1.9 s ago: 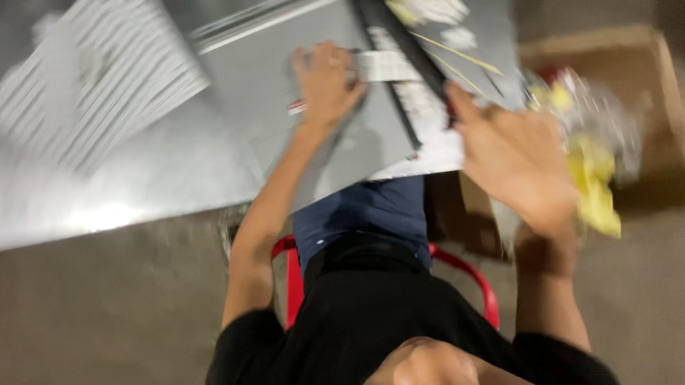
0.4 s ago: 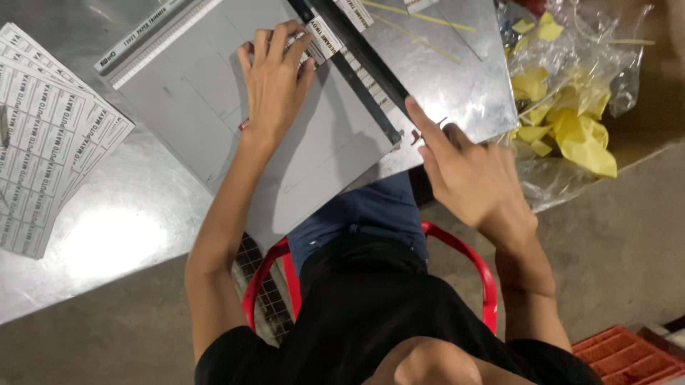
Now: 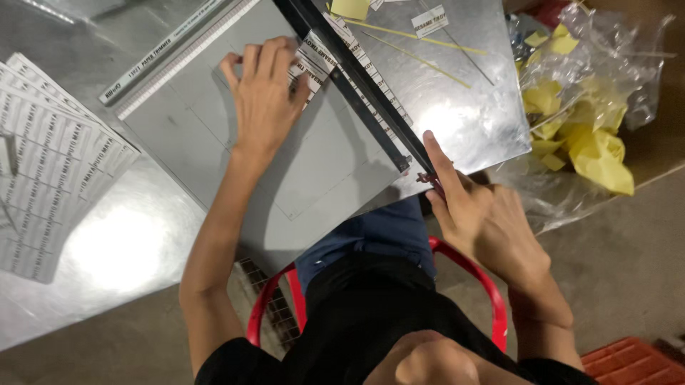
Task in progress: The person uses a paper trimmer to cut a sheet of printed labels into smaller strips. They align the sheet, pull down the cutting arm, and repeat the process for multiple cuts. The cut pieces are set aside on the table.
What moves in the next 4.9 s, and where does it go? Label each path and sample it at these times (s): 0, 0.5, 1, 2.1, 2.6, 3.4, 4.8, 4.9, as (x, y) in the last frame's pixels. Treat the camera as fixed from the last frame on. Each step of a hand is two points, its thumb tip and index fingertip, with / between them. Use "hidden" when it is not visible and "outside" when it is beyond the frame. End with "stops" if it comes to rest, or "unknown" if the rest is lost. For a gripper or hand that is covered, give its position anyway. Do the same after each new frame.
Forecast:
short printed label strip: (304, 68) (287, 89) (289, 87) (288, 91) (288, 91) (291, 83) (286, 63) (287, 64)
right hand: (433, 191)/(432, 130) (420, 195)/(413, 147) (422, 196)/(415, 148) (424, 198)/(415, 153) (422, 199)/(416, 153) (427, 200)/(423, 149) (422, 193)/(414, 142) (422, 193)/(415, 142)

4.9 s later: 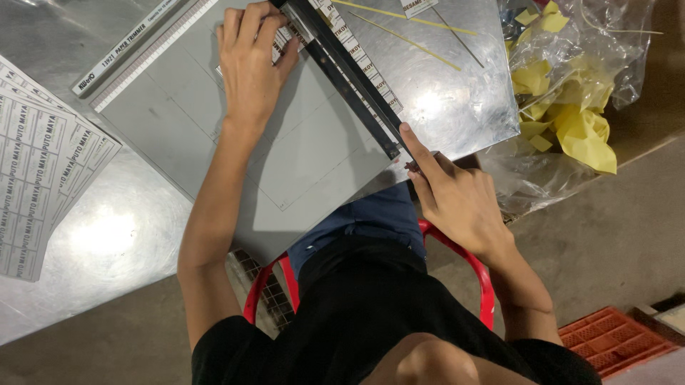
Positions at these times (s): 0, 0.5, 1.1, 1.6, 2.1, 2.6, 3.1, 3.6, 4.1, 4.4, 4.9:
black trimmer cutting arm with red handle: (366, 86) (369, 86) (368, 98) (386, 85) (380, 86) (380, 90) (379, 91) (380, 92) stops
short printed label strip: (278, 46) (277, 46) (282, 45) (285, 35) (276, 31) (279, 26) (278, 27) stops
left hand: (292, 45)/(284, 29) (291, 44)/(284, 30) (292, 45)/(286, 25) (287, 44)/(285, 25) (286, 33)/(282, 11) (287, 31)/(285, 10) (281, 43)/(304, 28) (289, 42)/(288, 15) stops
right hand: (416, 175)/(408, 122) (415, 175)/(408, 122) (407, 171)/(404, 126) (428, 169)/(421, 113) (420, 168)/(413, 114) (421, 168)/(413, 116) (421, 168)/(413, 117) stops

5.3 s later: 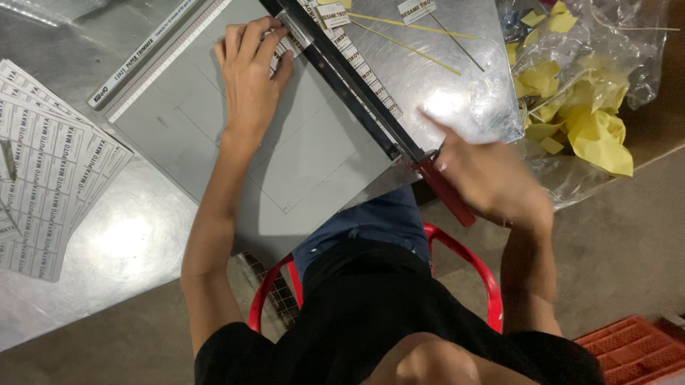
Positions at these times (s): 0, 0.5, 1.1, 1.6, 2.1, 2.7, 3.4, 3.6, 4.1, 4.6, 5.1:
black trimmer cutting arm with red handle: (369, 98) (369, 98) (369, 98) (369, 98) (392, 126) (391, 117) (416, 125) (414, 121) (426, 124) (413, 101) (351, 94)
short printed label strip: (281, 50) (277, 51) (286, 49) (304, 59) (307, 60) (301, 56) (298, 41) (297, 36) (295, 38) (293, 36) (289, 28)
small cut white label: (335, 16) outside hidden hidden hidden hidden hidden hidden hidden hidden hidden
left hand: (287, 57)/(285, 30) (287, 54)/(281, 29) (294, 61)/(289, 29) (304, 71)/(301, 39) (309, 76)/(306, 47) (304, 63)/(300, 35) (304, 47)/(300, 25) (302, 46)/(299, 25) (301, 46)/(297, 22) (300, 45)/(297, 20) (297, 40)/(294, 14)
right hand: (445, 135)/(430, 103) (323, 8)/outside (404, 21)/outside (393, 181)/(391, 179) (392, 178)/(389, 181) (460, 163)/(455, 164) (416, 156)/(423, 105) (414, 154)/(420, 106) (413, 154)/(414, 102) (418, 147)/(407, 98) (414, 145)/(401, 98)

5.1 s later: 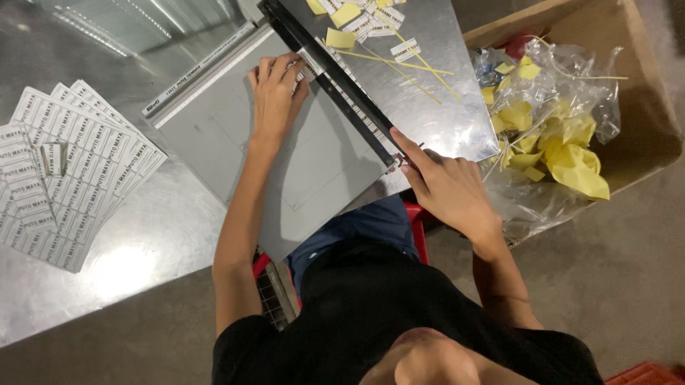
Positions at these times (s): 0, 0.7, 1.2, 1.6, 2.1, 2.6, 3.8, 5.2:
right hand: (407, 169)/(396, 128) (407, 171)/(394, 132) (407, 172)/(394, 133) (407, 174)/(395, 134) (407, 175)/(396, 135) (402, 175)/(395, 137) (395, 174)/(386, 135) (395, 176)/(388, 136)

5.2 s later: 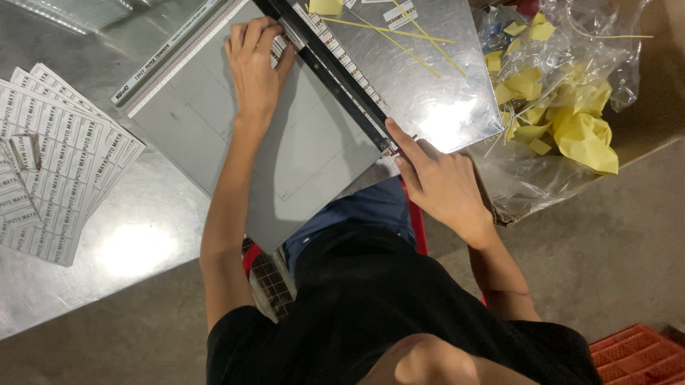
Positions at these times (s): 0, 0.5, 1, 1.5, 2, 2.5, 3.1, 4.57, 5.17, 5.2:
right hand: (398, 161)/(391, 117) (399, 162)/(393, 120) (401, 163)/(395, 123) (400, 159)/(392, 116) (398, 158)/(392, 115) (398, 160)/(391, 118) (398, 160)/(392, 118) (407, 162)/(402, 116) (327, 39)/outside (318, 38)/outside

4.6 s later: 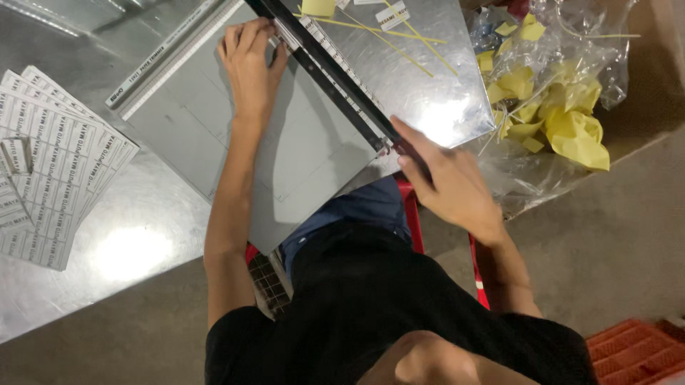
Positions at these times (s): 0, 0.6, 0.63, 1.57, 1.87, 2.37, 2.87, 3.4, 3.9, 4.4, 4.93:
black trimmer cutting arm with red handle: (353, 90) (349, 75) stops
long printed label strip: (340, 61) (340, 61) (340, 61) (340, 61) (340, 61) (340, 61) (340, 61) (340, 61) (340, 61) (354, 57) (372, 52)
white double label piece: (393, 16) (393, 16) (393, 16) (414, 37) (418, 42) (421, 51) (399, 17) outside stops
thin yellow paper sliver: (427, 44) (427, 44) (427, 44) (427, 44) (427, 44) (427, 44) (427, 44) (423, 18) hidden hidden hidden
left hand: (283, 46)/(276, 31) (280, 53)/(278, 36) (278, 53)/(277, 36) (284, 57)/(278, 36) (285, 57)/(280, 38) (284, 57)/(279, 40) (280, 55)/(277, 39) (280, 55)/(279, 41) (278, 55)/(274, 35) (280, 56)/(263, 19) (279, 58)/(263, 22)
right hand: (402, 162)/(397, 116) (321, 40)/outside (312, 39)/outside outside (417, 49)/(422, 43) (423, 58)/(433, 40) (395, 31)/(399, 3) (405, 79)/(416, 41) (519, 50)/(531, 34) (346, 38)/(336, 31) outside

